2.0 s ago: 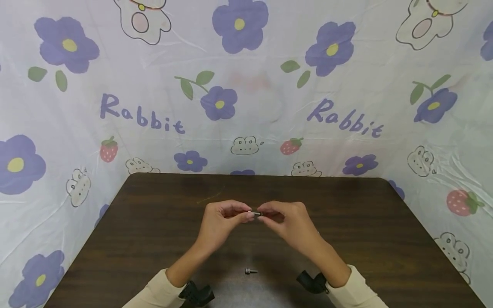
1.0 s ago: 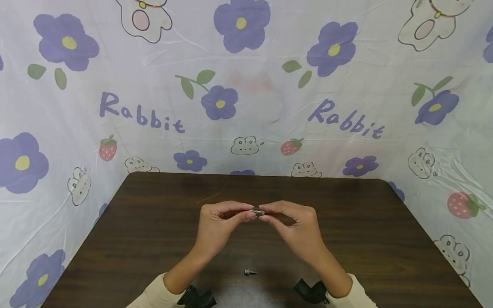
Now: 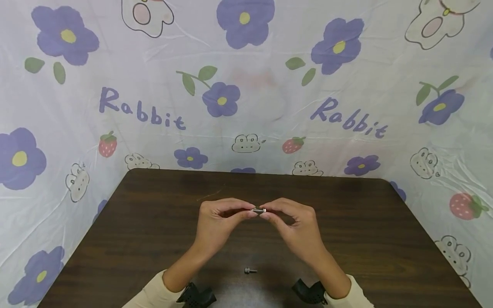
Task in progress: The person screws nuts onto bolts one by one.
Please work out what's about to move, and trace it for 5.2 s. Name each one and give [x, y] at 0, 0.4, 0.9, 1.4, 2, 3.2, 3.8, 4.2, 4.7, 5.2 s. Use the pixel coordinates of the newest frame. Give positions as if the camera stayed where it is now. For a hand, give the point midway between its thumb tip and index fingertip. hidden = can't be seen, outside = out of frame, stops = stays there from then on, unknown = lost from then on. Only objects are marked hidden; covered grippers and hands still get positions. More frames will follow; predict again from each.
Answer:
silver metal bolt: [258, 210] [259, 211] [259, 212] [259, 214] [260, 213] [259, 214] [260, 216] [259, 221] [259, 218] [262, 214]
silver metal nut: [264, 210] [265, 211] [264, 212] [266, 214] [265, 213] [266, 214] [266, 216] [264, 222] [265, 218] [267, 215]
left hand: [257, 205] [258, 204] [260, 206] [259, 207] [258, 207] [258, 208] [259, 211] [260, 216] [258, 212] [261, 207]
right hand: [264, 207] [264, 207] [267, 209] [274, 204] [267, 209] [266, 210] [266, 214] [267, 219] [267, 213] [269, 210]

